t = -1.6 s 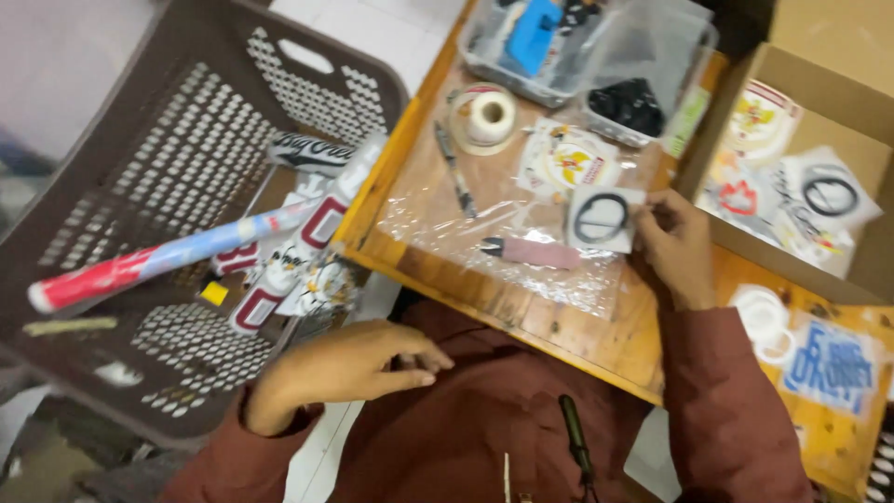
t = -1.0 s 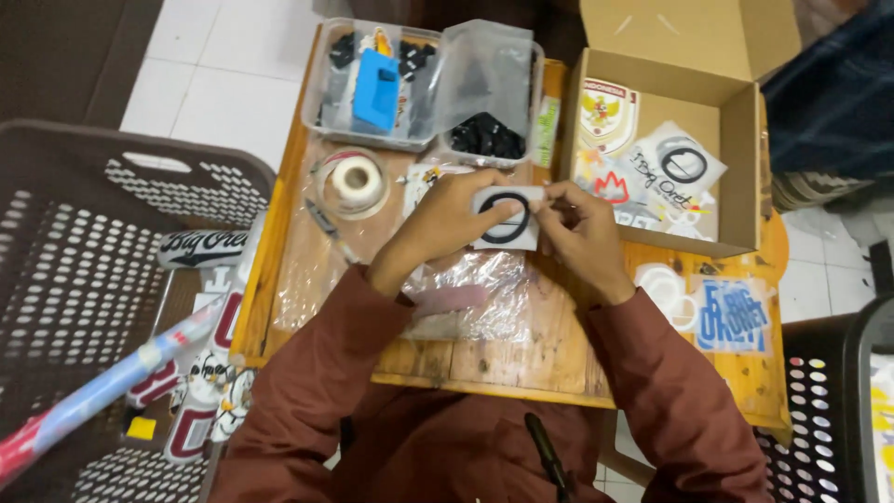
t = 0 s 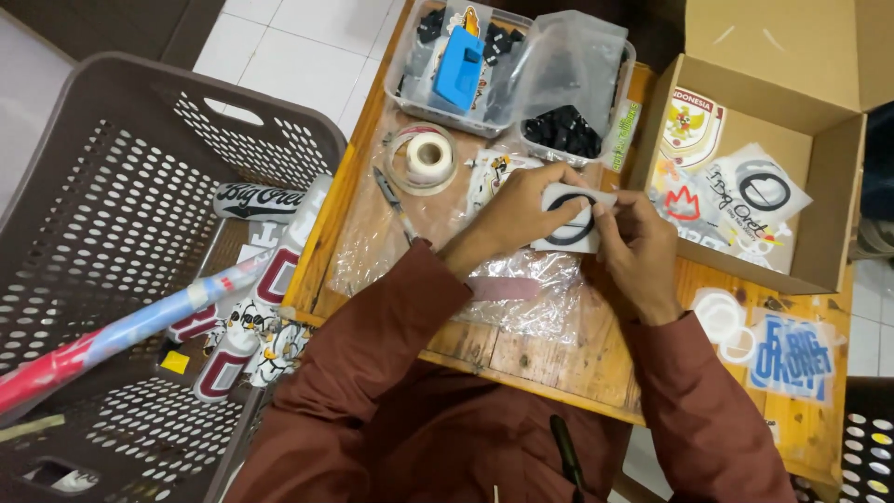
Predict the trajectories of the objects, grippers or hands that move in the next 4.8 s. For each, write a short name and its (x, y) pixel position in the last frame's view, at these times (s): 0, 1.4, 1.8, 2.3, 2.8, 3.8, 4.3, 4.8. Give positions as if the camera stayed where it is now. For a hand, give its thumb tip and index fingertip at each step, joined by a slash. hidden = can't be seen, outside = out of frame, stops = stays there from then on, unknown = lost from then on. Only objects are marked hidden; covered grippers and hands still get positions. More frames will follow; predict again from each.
stack of white square stickers with black O logo: (570, 218) (557, 195) (548, 197) (561, 200) (563, 201) (567, 213) stops
blue hole punch: (458, 67) (458, 67) (450, 73) (491, 44) (677, 179) (652, 216) (643, 217) (637, 218)
left hand: (579, 207)/(584, 198) (561, 189)/(556, 183) (546, 189)/(544, 187) (562, 192)/(557, 189) (567, 190)/(562, 191) (575, 204)/(563, 204) stops
right hand: (605, 207)/(604, 203) (502, 75)/(473, 47) (458, 64)/(442, 65) (523, 43)/(505, 18) (690, 168)/(686, 158) (635, 221)/(672, 175) (612, 225)/(669, 187) (607, 229)/(662, 187)

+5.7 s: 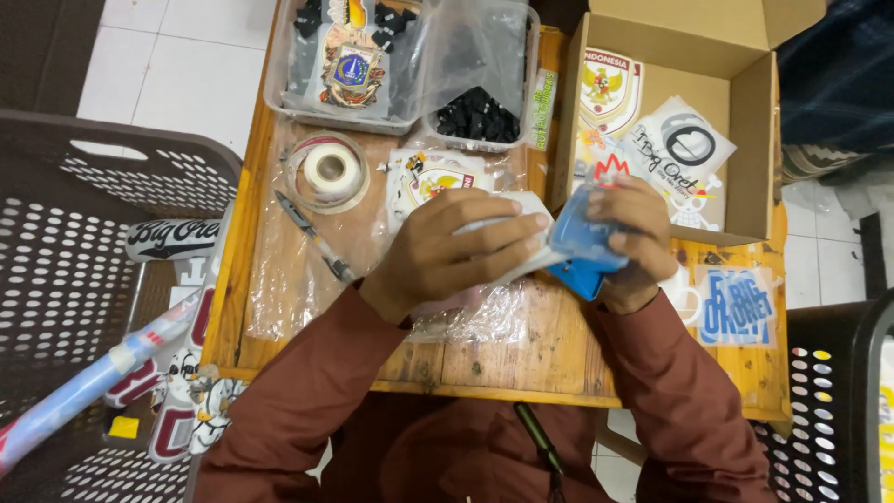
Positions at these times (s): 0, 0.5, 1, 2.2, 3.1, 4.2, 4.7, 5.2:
stack of white square stickers with black O logo: (510, 238) (521, 263) (524, 265) (484, 239) (492, 242) (500, 241) (489, 218) (493, 218)
blue hole punch: (587, 240) (612, 267) (582, 267) (561, 224) (563, 228) (559, 221) (560, 220) (558, 232)
left hand: (494, 309)/(538, 246) (540, 300)/(544, 297) (525, 271)/(534, 263) (503, 230)/(497, 227) (509, 234)/(511, 226) (512, 239)/(520, 222) (507, 216)/(511, 206) (500, 206)/(495, 209)
right hand: (571, 252)/(612, 238) (589, 296)/(611, 309) (560, 274)/(603, 253) (557, 258)/(578, 187) (556, 263)/(578, 193) (547, 256)/(576, 213) (549, 247)/(577, 186) (562, 218)/(561, 170)

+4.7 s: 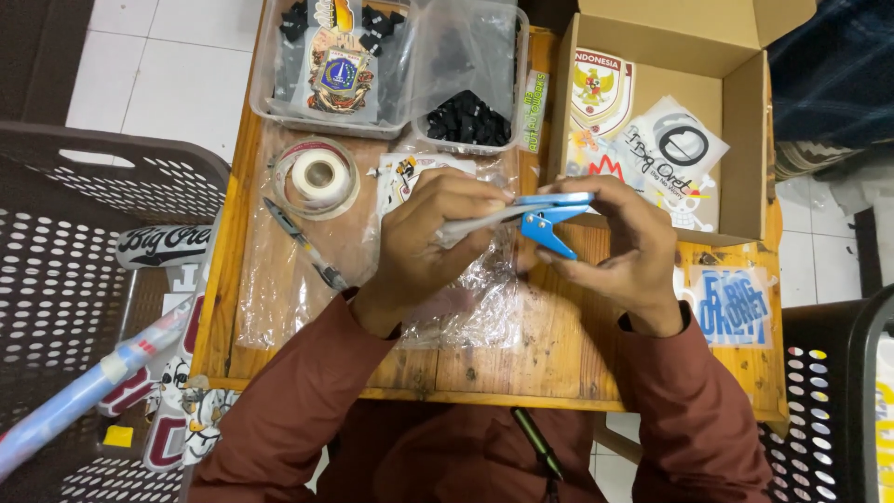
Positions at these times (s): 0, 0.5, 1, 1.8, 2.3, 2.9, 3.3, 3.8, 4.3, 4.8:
left hand: (497, 220)/(501, 210) (491, 210)/(486, 212) (488, 204)/(479, 211) (496, 210)/(481, 219) (496, 210)/(487, 217) (492, 204)/(480, 215) (489, 205)/(481, 212) (489, 206)/(482, 213) (490, 208)/(483, 213) (489, 215)/(481, 218)
right hand: (542, 250)/(569, 188) (554, 220)/(553, 172) (547, 211)/(540, 175) (542, 199)/(527, 183) (541, 199)/(530, 183) (548, 207)/(541, 177) (553, 212)/(545, 174) (551, 214)/(545, 176) stops

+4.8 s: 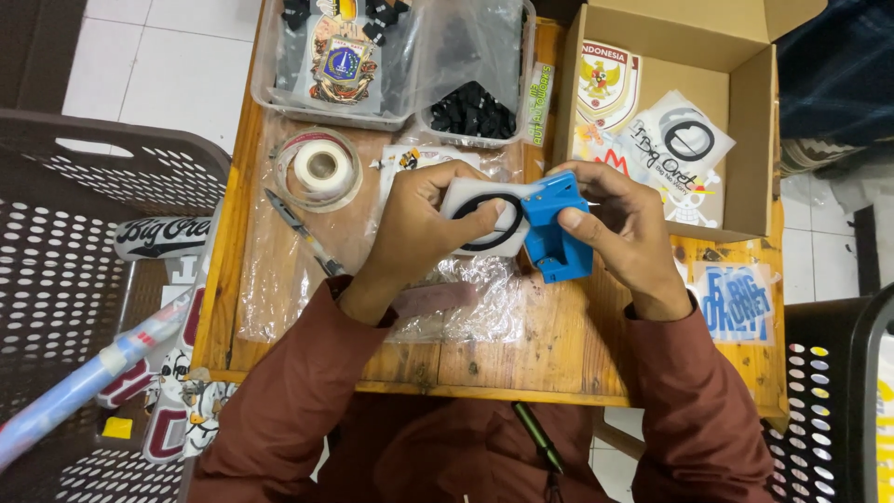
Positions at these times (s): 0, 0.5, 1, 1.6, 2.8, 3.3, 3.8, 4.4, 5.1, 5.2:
blue hole punch: (555, 226) (549, 224) (544, 219) (541, 217) (551, 225) (561, 225) (560, 227) (556, 224) (572, 227) (573, 227)
left hand: (495, 208)/(487, 211) (526, 236)/(519, 193) (524, 242)/(518, 191) (521, 241)/(513, 195) (504, 227)/(500, 196) (500, 211)/(498, 203) (500, 211)/(497, 204) (496, 208)/(488, 211) (487, 205)/(483, 199) (484, 203)/(481, 193)
right hand: (560, 213)/(554, 173) (549, 220)/(549, 173) (539, 228)/(544, 175) (536, 228)/(538, 178) (557, 209)/(559, 186) (570, 196)/(569, 180) (569, 196)/(566, 180) (553, 226)/(561, 172) (576, 205)/(569, 165) (579, 204)/(570, 164)

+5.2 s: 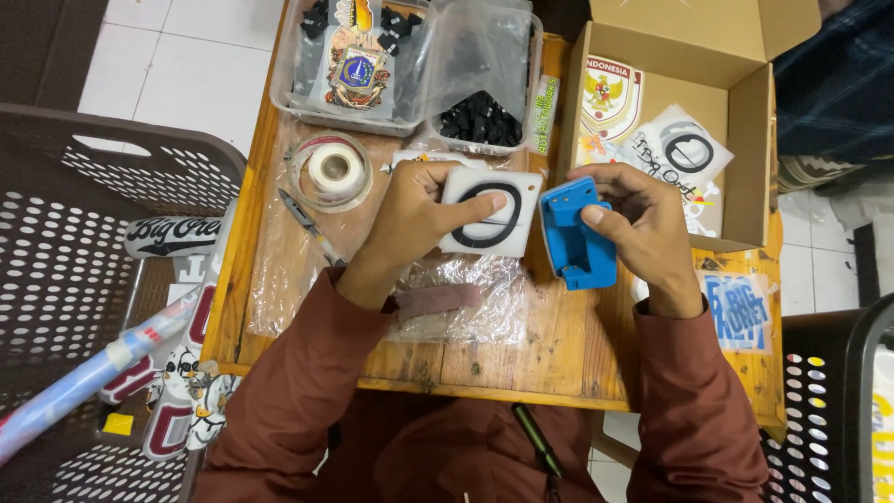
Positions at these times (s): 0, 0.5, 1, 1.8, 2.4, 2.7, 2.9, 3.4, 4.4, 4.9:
stack of white square stickers with black O logo: (489, 212) (426, 148) (272, 82) (254, 83) (429, 169) (532, 258) (560, 280) (565, 279) (551, 283) (551, 283)
blue hole punch: (577, 233) (599, 214) (422, 32) (372, 58) (381, 60) stops
left hand: (494, 205)/(490, 197) (429, 136)/(418, 121) (239, 80)/(258, 61) (222, 82)/(243, 66) (432, 162)/(421, 153) (476, 262)/(449, 205) (466, 322)/(451, 287) (478, 350)/(466, 313) (285, 311)/(272, 296) (157, 259)/(170, 252)
right hand: (583, 210)/(575, 173) (629, 160)/(597, 170) outside/(439, 3) (353, 12)/(374, 4) (453, 175)/(456, 175) (553, 263)/(555, 266) (581, 289)/(582, 290) (583, 289)/(595, 278) (598, 290)/(604, 285) unknown

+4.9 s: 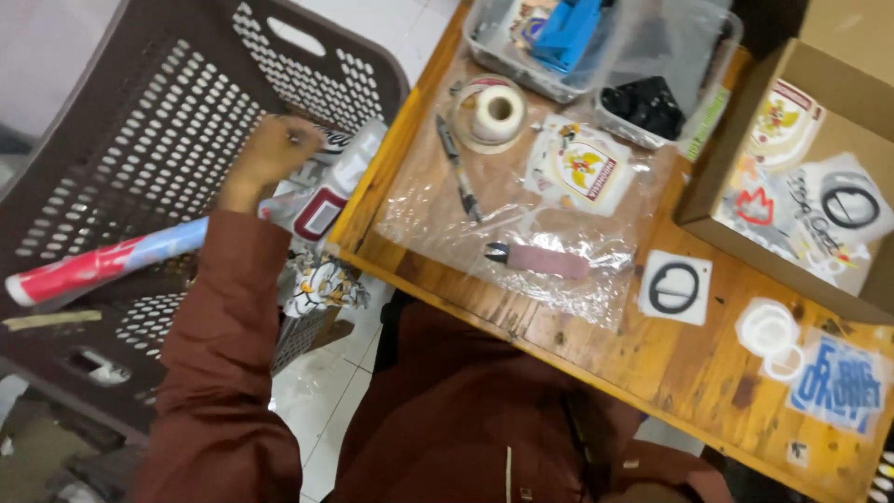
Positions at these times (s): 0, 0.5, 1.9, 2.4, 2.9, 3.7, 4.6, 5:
strip of cartoon bird stickers: (321, 286) (329, 292) (442, 191) (454, 248) (436, 238) (424, 245) (478, 220) (527, 234)
strip of cartoon bird stickers: (289, 268) hidden (468, 159) (427, 154) (403, 130) (403, 136) (295, 281) (295, 281)
left hand: (316, 153)/(326, 151) (311, 309)/(308, 278) (453, 114)/(452, 131) (261, 40)/(276, 48) (388, 89)/(406, 57) (369, 113)/(365, 26) (328, 173)/(285, 170) (571, 244)/(571, 217)

